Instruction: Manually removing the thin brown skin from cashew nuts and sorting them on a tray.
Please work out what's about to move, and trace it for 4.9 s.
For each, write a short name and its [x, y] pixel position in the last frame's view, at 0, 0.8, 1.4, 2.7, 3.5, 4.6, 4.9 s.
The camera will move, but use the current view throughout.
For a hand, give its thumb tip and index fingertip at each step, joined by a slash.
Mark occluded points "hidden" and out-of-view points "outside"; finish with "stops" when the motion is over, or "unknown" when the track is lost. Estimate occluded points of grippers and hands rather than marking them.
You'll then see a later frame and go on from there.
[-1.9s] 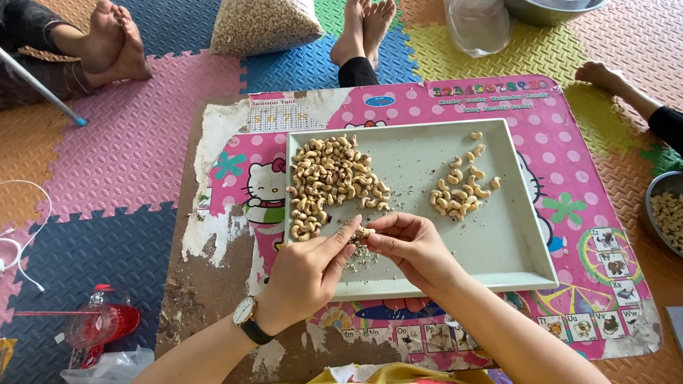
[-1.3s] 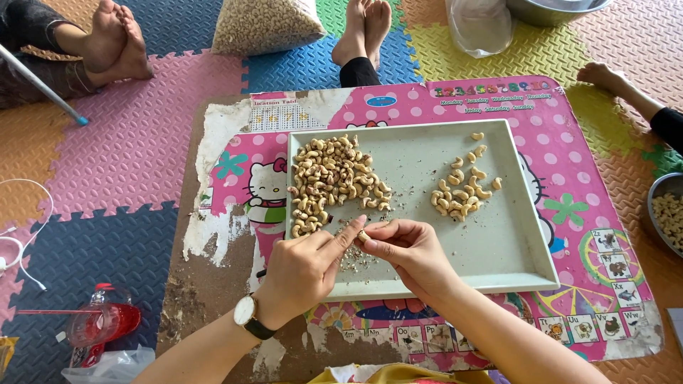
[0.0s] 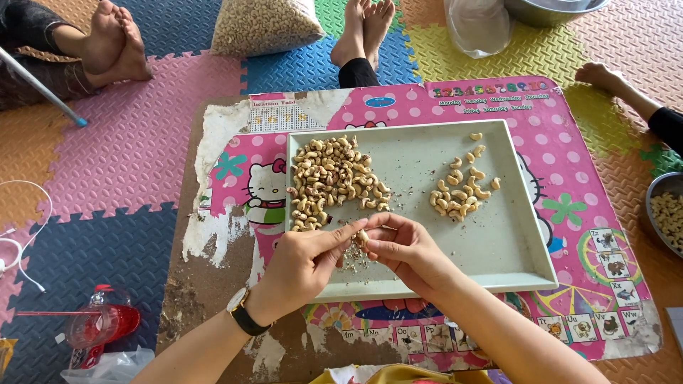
small black-handled peeling knife: [348, 237] [308, 253] stops

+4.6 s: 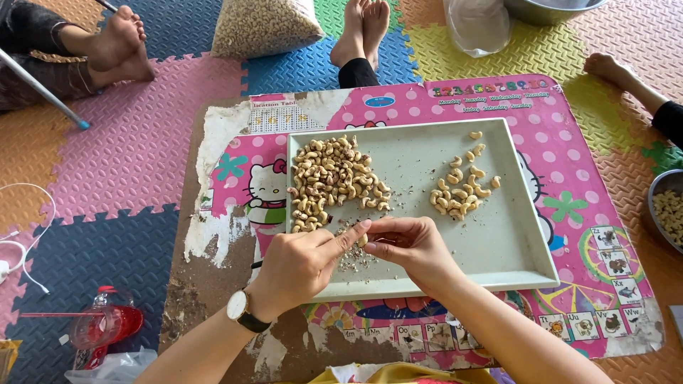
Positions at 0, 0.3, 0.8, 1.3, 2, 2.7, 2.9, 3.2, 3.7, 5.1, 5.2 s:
small black-handled peeling knife: [305, 251] [306, 251] [307, 250] [310, 248] [323, 229] [257, 219] [267, 228] [274, 236] hidden [307, 260] [307, 260]
cashew nut: [362, 239] [364, 238] [362, 239] [363, 237] [444, 210] hidden hidden hidden hidden hidden hidden
cashew nut with brown skin: hidden hidden hidden hidden hidden hidden hidden [362, 186] [364, 237] [369, 240] [370, 240]
left hand: [335, 250]/[366, 221] [346, 241]/[368, 222] [346, 244]/[367, 220] [343, 239]/[361, 211] [335, 234]/[329, 227] [341, 240]/[344, 237] [349, 261]/[348, 254] [315, 238]/[323, 228] [351, 257]/[368, 221] [340, 257]/[366, 225] [339, 254]/[365, 225]
right hand: [371, 251]/[366, 229] [374, 241]/[363, 225] [374, 241]/[363, 227] [373, 239]/[362, 228] [443, 214]/[449, 205] [358, 195]/[358, 189] [360, 204]/[353, 197] [365, 197]/[362, 179] [377, 237]/[363, 228] [379, 239]/[371, 238] [379, 240]/[373, 239]

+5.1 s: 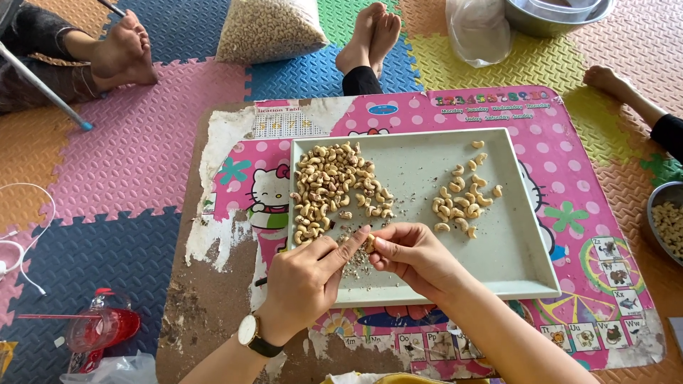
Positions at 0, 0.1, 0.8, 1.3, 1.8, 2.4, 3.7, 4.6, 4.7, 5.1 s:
right hand: [379, 243]/[372, 241] [379, 243]/[373, 243] [382, 246]/[366, 236] [384, 243]/[370, 237] [385, 245]/[371, 243] [384, 244]/[370, 239] [383, 239]/[364, 227] [378, 244]/[373, 242] stops

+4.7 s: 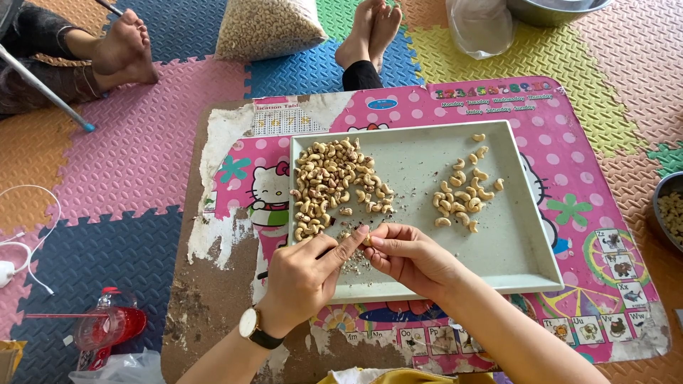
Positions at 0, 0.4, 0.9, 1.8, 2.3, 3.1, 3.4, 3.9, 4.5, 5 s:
small black-handled peeling knife: [307, 257] [309, 258] hidden hidden hidden hidden [329, 249] [315, 257] stops
left hand: [338, 257]/[364, 228] [337, 259]/[366, 228] [338, 258]/[364, 234] [346, 257]/[366, 232] [347, 255]/[365, 229] [340, 249]/[357, 220] [345, 247]/[351, 234] [349, 248]/[359, 216] [336, 252]/[363, 224] [342, 252]/[365, 221]
right hand: [378, 241]/[373, 239] [378, 243]/[375, 239] [376, 249]/[375, 243] [378, 248]/[377, 243] [378, 244]/[374, 234] [378, 240]/[366, 225] [380, 232]/[363, 224] [378, 238]/[366, 227] stops

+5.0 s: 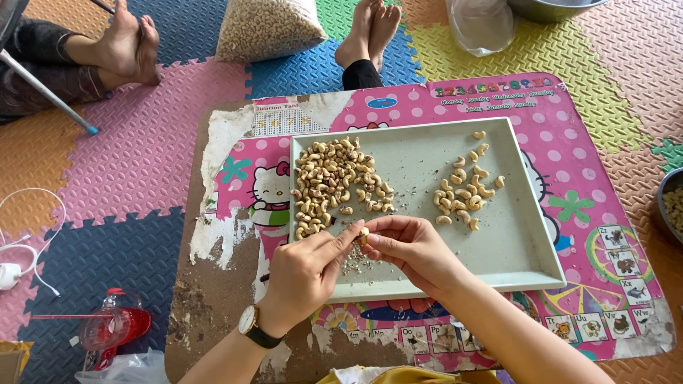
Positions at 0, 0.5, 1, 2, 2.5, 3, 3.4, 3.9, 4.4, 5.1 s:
small black-handled peeling knife: [309, 257] [309, 257] [309, 256] [308, 256] [307, 256] [333, 249] [311, 256] stops

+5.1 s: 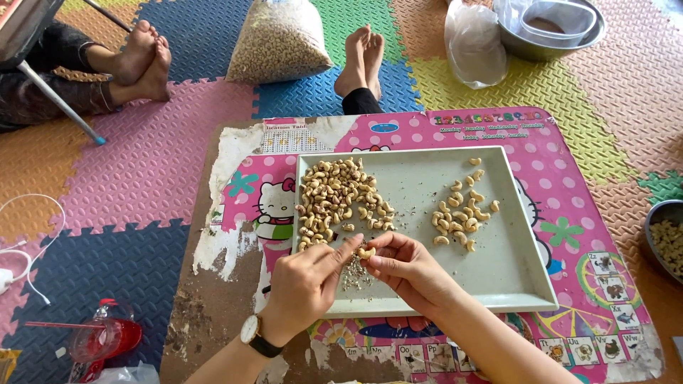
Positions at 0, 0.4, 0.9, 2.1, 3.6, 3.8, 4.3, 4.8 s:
small black-handled peeling knife: [312, 268] [329, 257] [318, 269] [326, 265] [307, 275] [307, 275] [311, 277] [313, 278]
left hand: [335, 265]/[360, 234] [343, 255]/[335, 257] [346, 264]/[358, 233] [345, 262]/[348, 257] [340, 269]/[359, 239] [337, 269]/[359, 238] [340, 271]/[362, 242] [344, 274]/[367, 240]
right hand: [375, 261]/[373, 245] [379, 253]/[365, 231] [379, 256]/[374, 240] [382, 253]/[368, 236] [377, 258]/[371, 248] stops

